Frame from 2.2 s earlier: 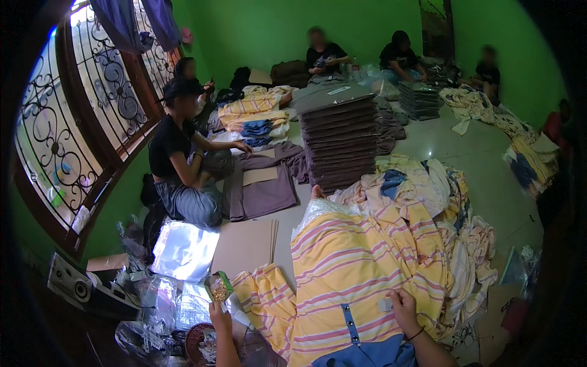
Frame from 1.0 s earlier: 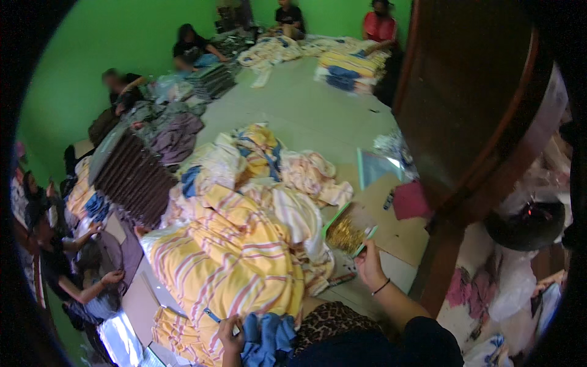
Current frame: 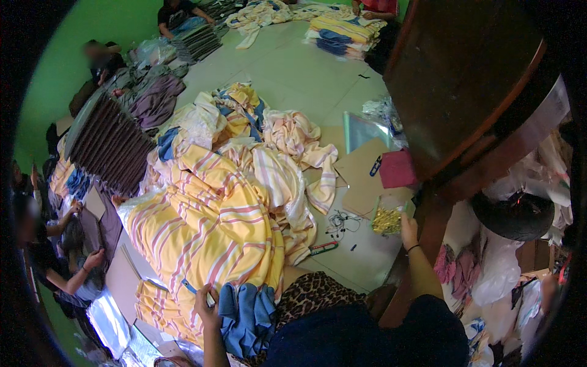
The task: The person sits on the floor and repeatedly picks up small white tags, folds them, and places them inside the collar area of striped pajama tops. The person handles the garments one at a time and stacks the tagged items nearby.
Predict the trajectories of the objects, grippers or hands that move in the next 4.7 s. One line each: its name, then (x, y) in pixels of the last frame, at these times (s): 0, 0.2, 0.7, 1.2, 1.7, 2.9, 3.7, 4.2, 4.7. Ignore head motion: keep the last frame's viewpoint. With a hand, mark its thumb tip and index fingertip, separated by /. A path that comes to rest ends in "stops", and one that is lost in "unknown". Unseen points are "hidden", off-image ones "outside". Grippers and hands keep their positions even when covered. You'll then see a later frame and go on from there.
green box of gold safety pins: (391, 216) (364, 223) (359, 225) stops
white printed hang tag: (210, 299) (210, 300) (198, 314) (238, 293) (244, 310) hidden (254, 333) (162, 300) (177, 288)
small stack of white tags: hidden hidden hidden (240, 331) (194, 358) outside stops
left hand: (213, 291)/(209, 288) (212, 291)/(209, 287) (198, 304)/(202, 302) (250, 325)/(251, 318) (195, 353)/(187, 358) (242, 320)/(260, 312) (218, 324)/(221, 306) (200, 286)/(174, 276) (205, 280)/(190, 271)
right hand: (402, 214)/(400, 224) (375, 220)/(377, 228) (313, 256)/(312, 254) (235, 321)/(225, 316) (241, 303)/(239, 300) (308, 218)/(310, 220) (276, 193)/(273, 198) (227, 181)/(228, 178) (195, 138)/(198, 120)

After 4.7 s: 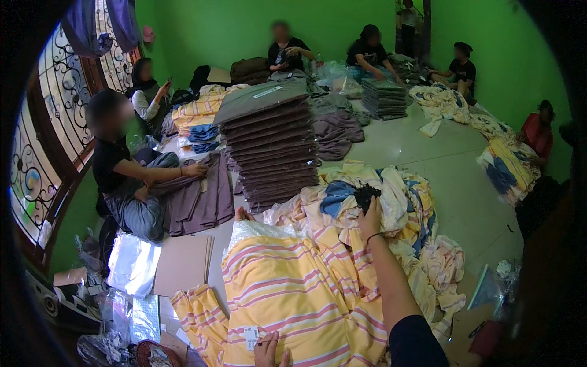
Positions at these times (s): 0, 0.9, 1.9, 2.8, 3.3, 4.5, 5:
white printed hang tag: (251, 338) (257, 338) (254, 338) (255, 336) (257, 333) outside outside
bundle of black tag strings: (367, 197) (449, 274) (421, 363) stops
left hand: (287, 351)/(279, 336) (289, 348)/(273, 330) (281, 346)/(262, 327) (274, 348)/(270, 329) (256, 340)/(245, 325) outside outside
right hand: (361, 210)/(374, 194) (458, 269)/(456, 262) (431, 365)/outside (434, 366)/outside (431, 361)/(433, 360) outside outside

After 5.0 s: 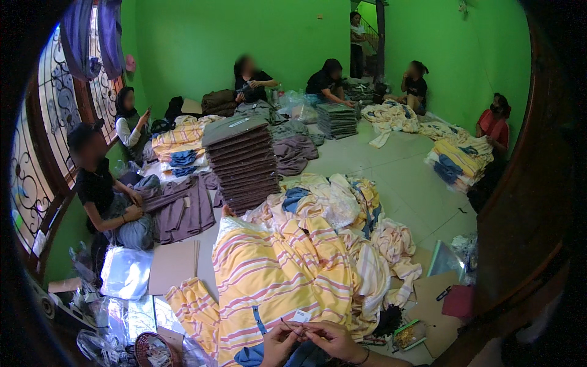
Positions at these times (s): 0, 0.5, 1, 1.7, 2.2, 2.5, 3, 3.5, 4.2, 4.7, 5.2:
white printed hang tag: (301, 317) (285, 324) (295, 330) (283, 324) (275, 325) (278, 326) (268, 323) (275, 336) (299, 333) (316, 331) (314, 326)
left hand: (300, 329)/(302, 329) (289, 338)/(289, 340) (289, 339)/(289, 347) (288, 343)/(286, 334) (282, 340)/(282, 345) (281, 339)/(281, 345) (278, 338)/(278, 343) (278, 339)/(281, 339) (259, 337)/(270, 337) (277, 364)/(271, 355) (252, 345)/(248, 336)
right hand: (310, 336)/(305, 328) (342, 329)/(344, 320) (301, 348)/(298, 341) (295, 339)/(291, 333) (291, 342)/(287, 335) (291, 343)/(291, 337) (286, 344)/(285, 336) (289, 341)/(288, 335) (328, 308)/(327, 306) (291, 361)/(288, 356) (285, 343)/(280, 336)

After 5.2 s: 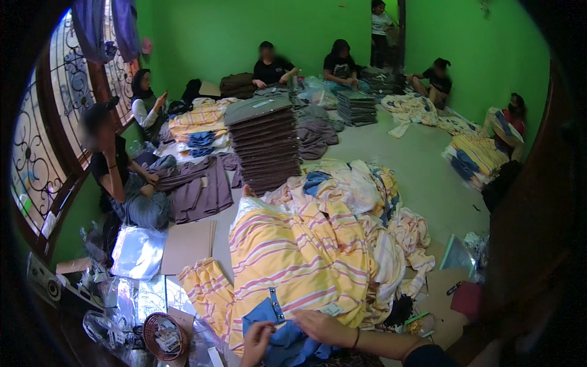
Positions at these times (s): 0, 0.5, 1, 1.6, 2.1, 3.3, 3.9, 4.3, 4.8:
white printed hang tag: (331, 310) (333, 308) (323, 297) hidden hidden (336, 318) (333, 319) (303, 319) (303, 319)
left hand: (268, 328)/(264, 318) (294, 348)/(286, 337) (305, 348)/(297, 343) (289, 348)/(290, 336) (287, 351)/(292, 341) (287, 359)/(292, 348) (287, 358)/(293, 348) (278, 342)/(279, 335) (288, 340)/(288, 338)
right hand: (301, 327)/(296, 320) (304, 339)/(298, 334) (316, 297)/(315, 292) (321, 319)/(318, 311) (299, 337)/(297, 333) (293, 343)/(293, 341) (296, 344)/(293, 342) (295, 345)/(289, 341) (294, 341)/(292, 331)

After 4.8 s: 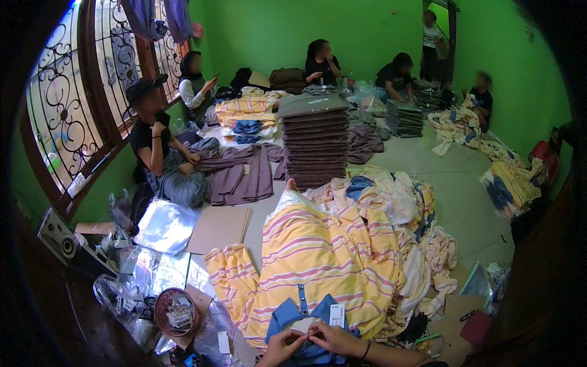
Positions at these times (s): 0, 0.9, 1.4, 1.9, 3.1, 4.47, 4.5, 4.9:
yellow striped top with blue collar: (305, 270) (304, 270) (304, 269) (304, 270) (309, 257) stops
left hand: (306, 338)/(306, 336) (300, 335)/(300, 337) (306, 341)/(303, 337) (269, 339)/(264, 330) (283, 282)/(276, 270) (290, 357)/(294, 349) (290, 356)/(293, 349) (280, 345)/(274, 345)
right hand: (311, 340)/(312, 329) (307, 341)/(310, 335) (310, 346)/(312, 337) (355, 330)/(357, 319) (336, 273)/(344, 256) (334, 361)/(340, 346) (334, 360)/(341, 345) (347, 335)/(355, 330)

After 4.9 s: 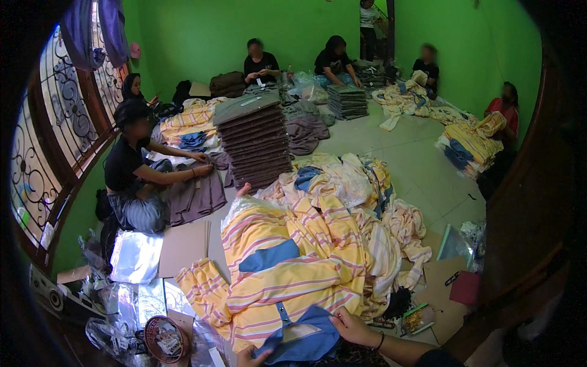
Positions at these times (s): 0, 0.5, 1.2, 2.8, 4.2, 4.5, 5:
left hand: (266, 350)/(261, 350) (240, 341)/(247, 338) (249, 342)/(245, 341) (263, 353)/(259, 342) (256, 342)/(253, 338) (284, 351)/(279, 337) (252, 339)/(243, 333)
right hand: (326, 326)/(334, 320) (345, 305)/(338, 305) (330, 320)/(333, 297) (342, 329)/(336, 323) (343, 307)/(337, 306) (319, 312)/(317, 307) (328, 310)/(319, 307)

